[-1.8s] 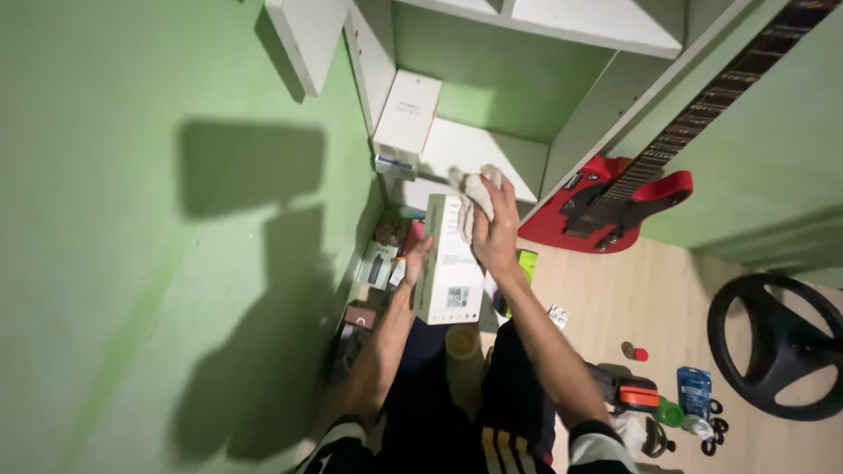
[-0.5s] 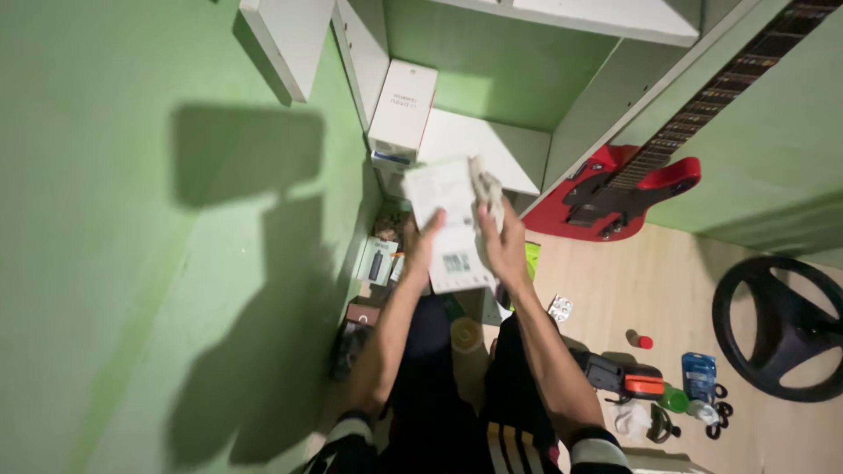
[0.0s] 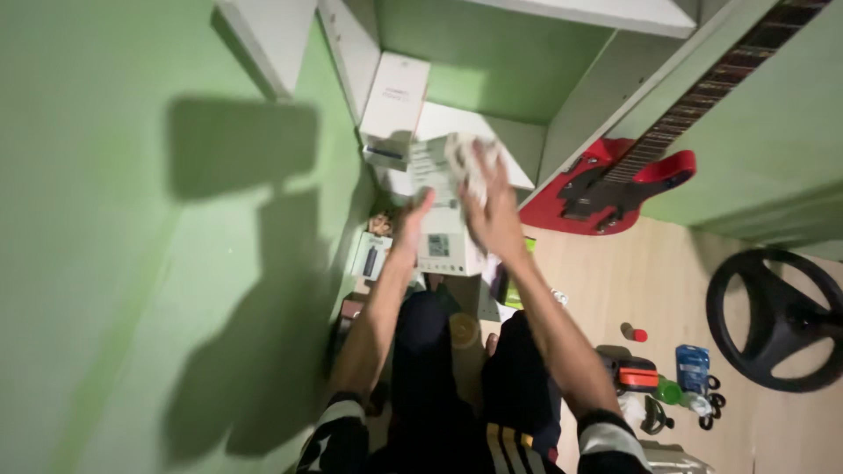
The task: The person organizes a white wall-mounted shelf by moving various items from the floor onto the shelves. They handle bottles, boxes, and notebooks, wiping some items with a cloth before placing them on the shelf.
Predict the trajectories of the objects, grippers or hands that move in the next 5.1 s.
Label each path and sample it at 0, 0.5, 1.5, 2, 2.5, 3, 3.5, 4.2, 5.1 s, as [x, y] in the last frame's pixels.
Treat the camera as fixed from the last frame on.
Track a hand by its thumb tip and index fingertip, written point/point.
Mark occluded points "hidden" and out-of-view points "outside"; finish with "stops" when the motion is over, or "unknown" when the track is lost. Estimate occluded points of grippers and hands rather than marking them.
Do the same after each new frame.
white HOT 60 phone box: [445, 208] [439, 167] [451, 126] [391, 90] [385, 88] [396, 92] stops
white cleaning cloth: [469, 163] [511, 207] [454, 211] [425, 165] [454, 200] [537, 257] [523, 280] [522, 194] [533, 184]
lime green box: [519, 274] [519, 274] [519, 274] [519, 274] [519, 274] [519, 274] [541, 227] [517, 181] [736, 165]
left hand: [429, 197]/[442, 199] [413, 171]/[426, 160] [451, 194]/[431, 151] [408, 156]/[406, 131] [402, 146]/[394, 113] [419, 151]/[411, 118] [499, 247]/[485, 225] [479, 214]/[489, 190] [505, 176]/[515, 158]
right hand: [462, 190]/[471, 149] [512, 212]/[524, 191] [447, 192]/[444, 175] [421, 149]/[422, 131] [442, 196]/[435, 174] [526, 249]/[535, 252] [506, 261]/[526, 247] [545, 174]/[545, 170] [527, 184]/[532, 161]

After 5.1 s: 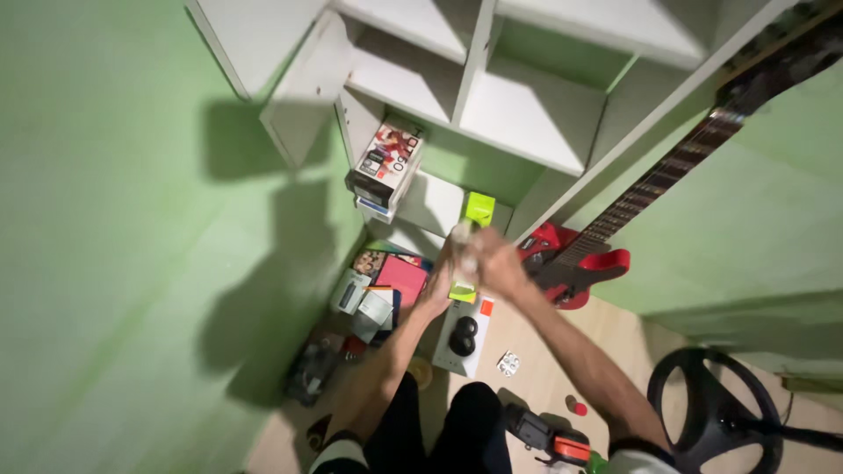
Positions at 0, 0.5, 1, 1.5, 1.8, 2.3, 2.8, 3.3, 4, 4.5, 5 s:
white cleaning cloth: [465, 253] [435, 254] [411, 249] [430, 257] [431, 250] [418, 272] [444, 317] [469, 318] [485, 360] [466, 380] [465, 363]
lime green box: [473, 240] [423, 218] [387, 247] [373, 249] [370, 272] [365, 258] [366, 159] [345, 130] [344, 142] [335, 171] [335, 171]
white Pebble speaker box: [464, 334] [464, 334] [464, 334] [464, 334] [464, 334] [464, 334] [464, 334] [464, 334] [464, 334] [443, 336] [452, 329]
left hand: [448, 244]/[462, 230] [411, 232]/[425, 226] [402, 254]/[410, 238] [411, 248]/[429, 253] [409, 258]/[431, 259] [387, 249]/[396, 252] [386, 193]/[367, 172] [360, 196]/[350, 161] [340, 178]/[334, 161] [440, 344]/[417, 320] [444, 339]/[426, 329]
right hand: [461, 252]/[464, 234] [429, 260]/[434, 249] [399, 257]/[401, 243] [420, 261]/[430, 251] [423, 257]/[430, 242] [405, 282]/[421, 267] [449, 318]/[444, 310] [474, 310]/[481, 294] [486, 346]/[486, 334] [464, 362]/[473, 359] [460, 366]/[465, 351]

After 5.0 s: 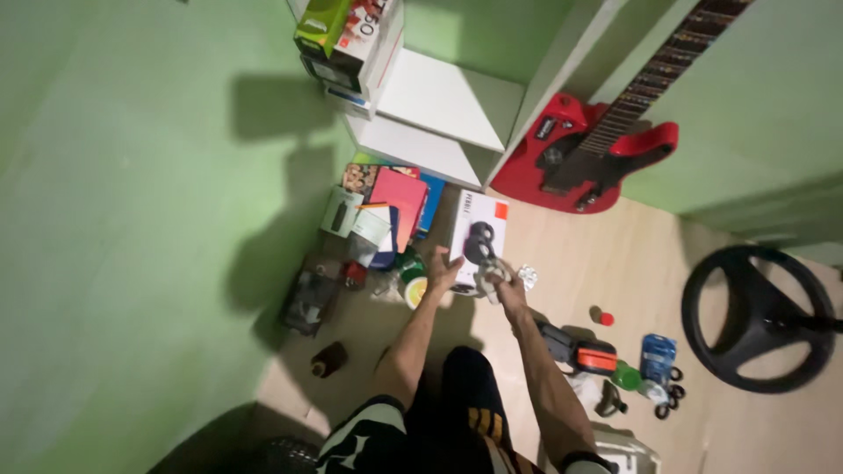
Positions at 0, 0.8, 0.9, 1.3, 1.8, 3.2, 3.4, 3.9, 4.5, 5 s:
white cleaning cloth: [491, 275] [490, 305] [495, 315] [448, 319] [447, 323] [517, 306] [511, 303] [438, 354] [485, 323] [509, 306]
white Pebble speaker box: [478, 241] [473, 237] [471, 238] [451, 251] [459, 253] [446, 225] [436, 229] [436, 236] [451, 230] [468, 203]
left hand: [470, 252]/[450, 241] [435, 260]/[453, 261] [425, 267]/[443, 265] [399, 301]/[433, 292] [391, 277]/[426, 270] [404, 273]/[398, 252] [398, 269]/[413, 248] [398, 283]/[418, 260] [423, 299]/[412, 251] [443, 277]/[422, 211]
right hand: [486, 279]/[491, 262] [485, 307]/[494, 274] [487, 314]/[508, 281] [433, 295]/[430, 261] [442, 274]/[432, 263] [488, 274]/[492, 237] [493, 267]/[497, 247] [438, 309]/[430, 301] [528, 259]/[492, 251] [493, 273]/[498, 239]

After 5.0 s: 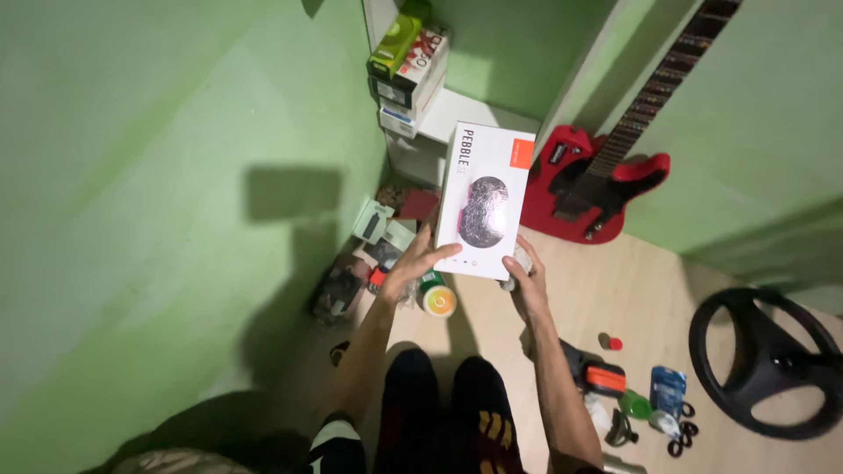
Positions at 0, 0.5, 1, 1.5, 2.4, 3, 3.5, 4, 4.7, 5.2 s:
white cleaning cloth: [518, 265] [462, 172] [453, 130] [488, 205] [449, 261] [452, 249] [452, 249] [469, 240] [494, 226] [430, 180]
white Pebble speaker box: [483, 201] [445, 113] [436, 90] stops
pink-orange notebook: [419, 207] [419, 207] [419, 207] [419, 207] [419, 207] [413, 199] [434, 194] [452, 223] [446, 204] [451, 196]
left hand: [460, 250]/[444, 200] [418, 136]/[419, 135] [416, 144]/[398, 133] [404, 202]/[396, 188] [390, 242]/[383, 233] [388, 243]/[384, 235] [399, 221]/[390, 211] [444, 220]/[441, 215] [420, 194]/[427, 189] [426, 187]/[441, 182]
right hand: [504, 258]/[509, 233] [467, 163]/[469, 154] [446, 141]/[454, 132] [494, 206]/[493, 198] [450, 270]/[457, 251] [400, 211]/[405, 217] [437, 195]/[440, 206] [475, 227]/[466, 233] [504, 230]/[499, 213] [420, 208]/[422, 180]

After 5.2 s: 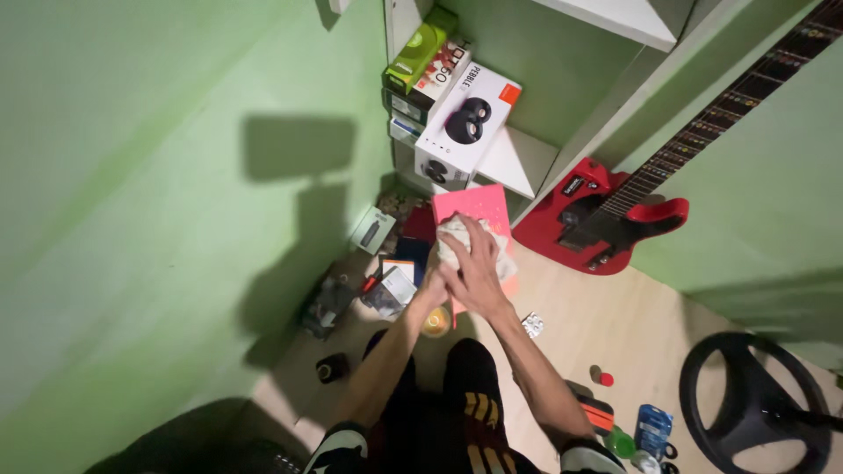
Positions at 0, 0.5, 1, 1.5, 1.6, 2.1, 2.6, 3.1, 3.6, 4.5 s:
white cleaning cloth: [461, 242] [475, 248] [482, 238] [471, 238] [451, 271] [482, 266] [445, 278] [530, 228] [520, 276] [489, 339]
pink-orange notebook: [476, 244] [447, 250] [456, 255] [471, 262] [455, 236] [460, 255] [450, 243] [441, 263] [456, 254] [442, 212]
left hand: [450, 235]/[466, 228] [409, 242]/[437, 232] [410, 241]/[444, 238] [428, 242]/[449, 246] [416, 231]/[441, 238] [459, 232]/[459, 224] [451, 231]/[467, 228] [422, 252]/[477, 266] [444, 240]/[447, 220] [426, 211]/[418, 198]
right hand: [445, 265]/[450, 236] [463, 260]/[462, 239] [469, 247]/[470, 222] [458, 250]/[458, 224] [434, 281]/[431, 260] [488, 265]/[489, 241] [435, 287]/[428, 271] [545, 209]/[549, 198] [495, 258]/[492, 248] [454, 322]/[447, 312]

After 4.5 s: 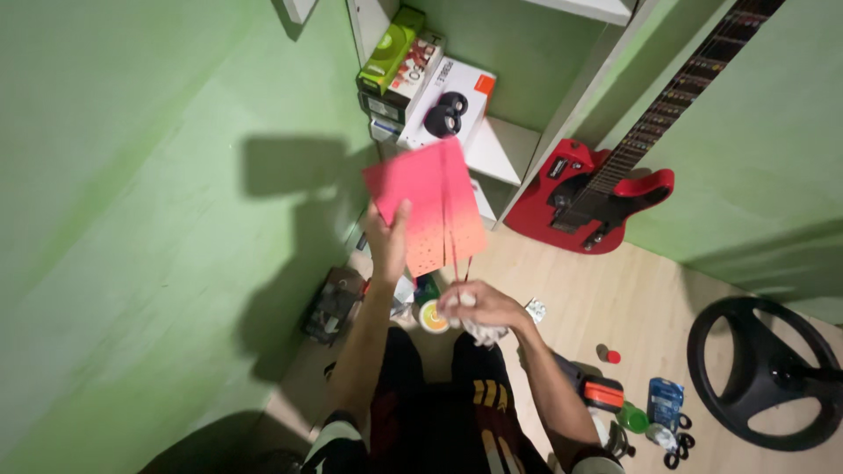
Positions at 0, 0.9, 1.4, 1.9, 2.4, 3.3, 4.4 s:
white cleaning cloth: [482, 325] [490, 242] [487, 225] [485, 211] [430, 271] [437, 268] [466, 234]
pink-orange notebook: [425, 205] [478, 185] [489, 129] [480, 125] stops
dark blue notebook: [403, 256] [403, 256] [403, 256] [403, 256] [403, 256] [411, 229] [452, 255]
left hand: [407, 205]/[399, 193] [487, 180]/[467, 162] [489, 179]/[487, 145] [392, 190]/[391, 178] [370, 243]/[370, 241] [402, 241]/[391, 218] [424, 242]/[434, 229]
right hand: [447, 312]/[440, 304] [473, 239]/[488, 214] [469, 176]/[479, 161] [485, 189]/[491, 178] [412, 246]/[409, 249] [427, 242]/[424, 245] [476, 247]/[467, 222]

